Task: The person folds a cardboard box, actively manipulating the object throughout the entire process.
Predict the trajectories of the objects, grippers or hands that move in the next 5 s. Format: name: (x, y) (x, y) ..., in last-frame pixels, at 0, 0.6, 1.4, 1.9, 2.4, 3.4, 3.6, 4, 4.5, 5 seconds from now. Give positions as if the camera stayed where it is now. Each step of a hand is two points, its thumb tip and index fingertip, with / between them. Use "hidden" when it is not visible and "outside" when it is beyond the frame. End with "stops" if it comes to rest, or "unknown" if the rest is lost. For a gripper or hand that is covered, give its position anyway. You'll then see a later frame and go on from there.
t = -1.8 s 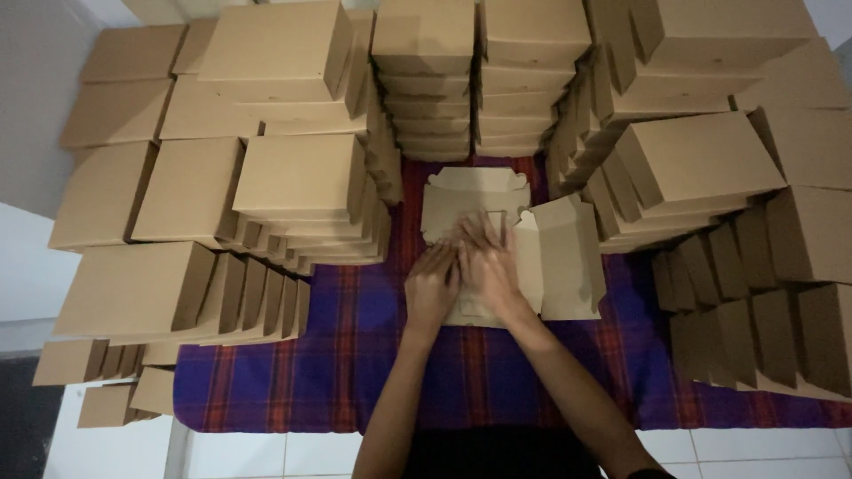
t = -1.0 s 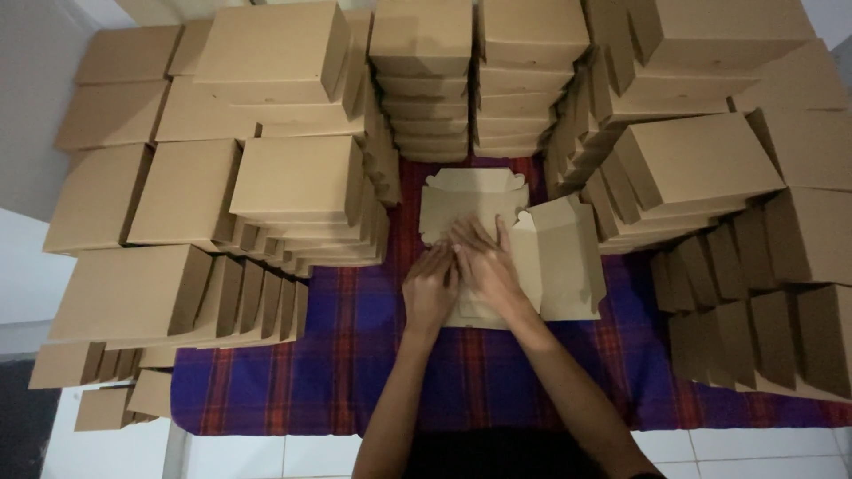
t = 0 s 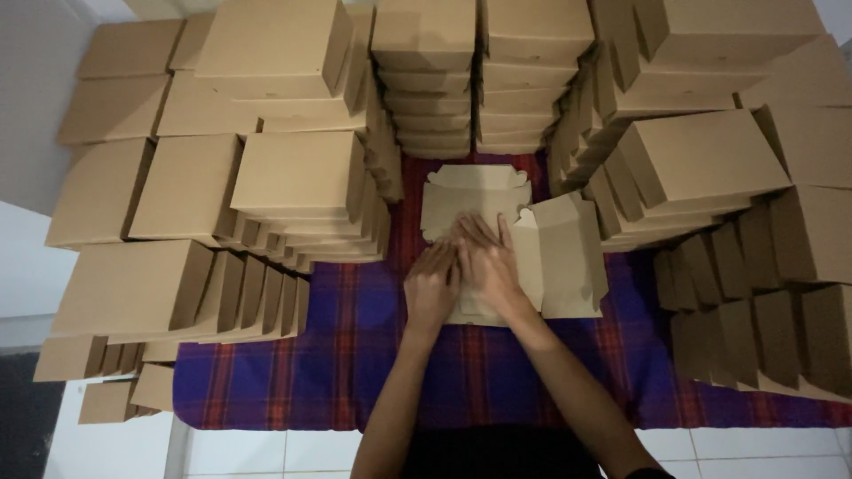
left hand: (456, 261)/(455, 246) (455, 255)/(452, 243) (478, 246)/(451, 231) (477, 239)/(452, 233) (471, 238)/(453, 229) (477, 247)/(453, 235) (481, 244)/(456, 233) (463, 245)/(446, 238) (457, 243)/(452, 233) (452, 232)/(451, 223)
right hand: (458, 241)/(454, 233) (462, 250)/(456, 241) (459, 256)/(462, 245) (458, 252)/(465, 243) (459, 258)/(463, 241) (461, 260)/(461, 242) (463, 260)/(467, 246) (462, 260)/(462, 246) (463, 258)/(461, 241) (491, 241)/(485, 223)

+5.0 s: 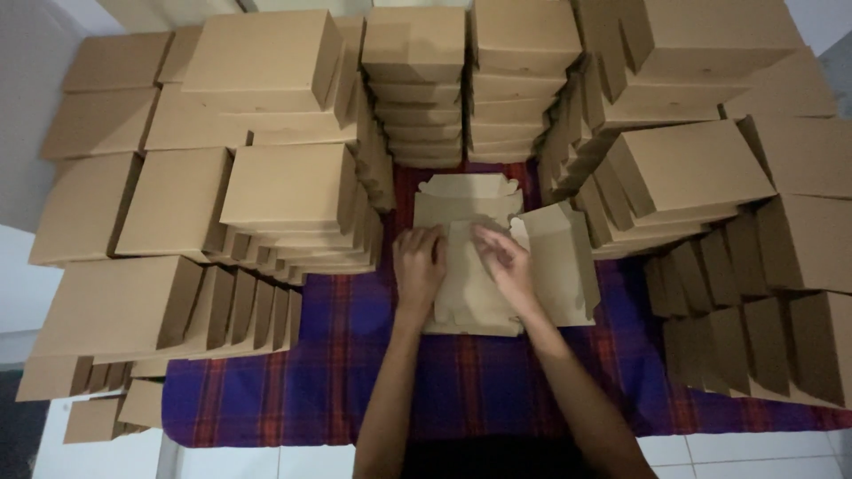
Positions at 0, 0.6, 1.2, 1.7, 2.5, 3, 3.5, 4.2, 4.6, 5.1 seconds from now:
flat brown cardboard box blank: (506, 277) (497, 283) (486, 280) (450, 245) (459, 247) (450, 258) (445, 260) (443, 268) stops
left hand: (442, 238)/(441, 229) (417, 248)/(432, 241) (448, 278)/(450, 260) (380, 301)/(400, 270) (405, 300)/(387, 263) (430, 308)/(413, 300) (501, 327)/(490, 279) (485, 260)/(475, 236) (483, 264)/(473, 224) (483, 272)/(492, 254)
right hand: (481, 247)/(475, 229) (456, 247)/(446, 238) (471, 250)/(459, 237) (533, 227)/(539, 230) (488, 283)/(518, 250) (497, 270)/(505, 248) (505, 270)/(509, 249) (502, 278)/(506, 250) (497, 238)/(498, 221) (501, 244)/(498, 236)

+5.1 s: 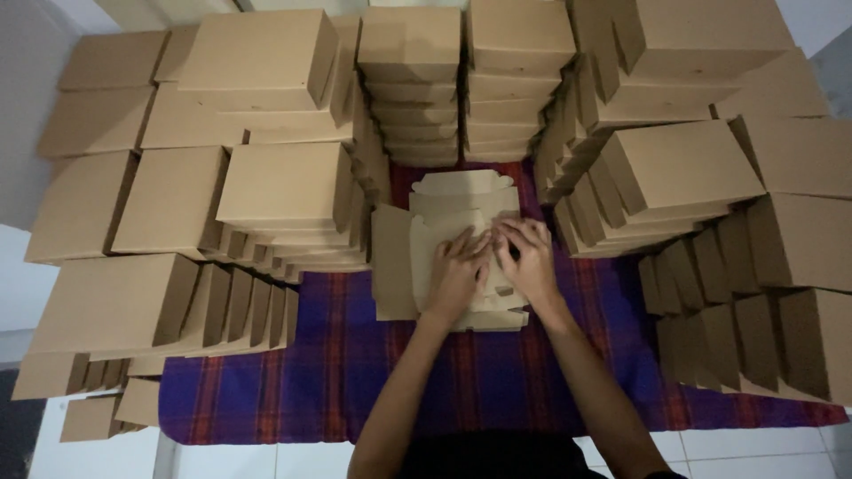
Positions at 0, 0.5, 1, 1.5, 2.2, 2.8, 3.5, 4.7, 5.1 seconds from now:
right hand: (500, 236)/(497, 228) (509, 233)/(501, 224) (498, 237)/(486, 229) (496, 237)/(482, 229) (498, 237)/(483, 234) (492, 237)/(479, 234) (497, 236)/(484, 233) (498, 237)/(485, 230) (502, 232)/(498, 222)

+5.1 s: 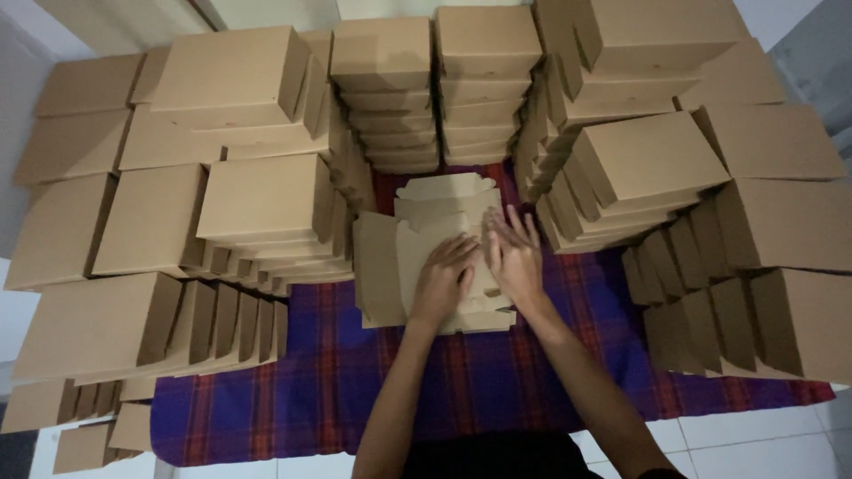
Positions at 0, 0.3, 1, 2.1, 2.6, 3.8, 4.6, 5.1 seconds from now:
left hand: (471, 264)/(481, 247) (471, 264)/(478, 246) (470, 263)/(478, 246) (489, 250)/(475, 234) (497, 247)/(484, 235) (496, 250)/(481, 231) (476, 248)/(468, 230) (495, 252)/(484, 235)
right hand: (490, 233)/(486, 224) (489, 234)/(481, 225) (490, 233)/(483, 228) (483, 259)/(482, 242) (485, 256)/(486, 246) (489, 257)/(487, 241) (487, 253)/(482, 239) (488, 250)/(486, 241)

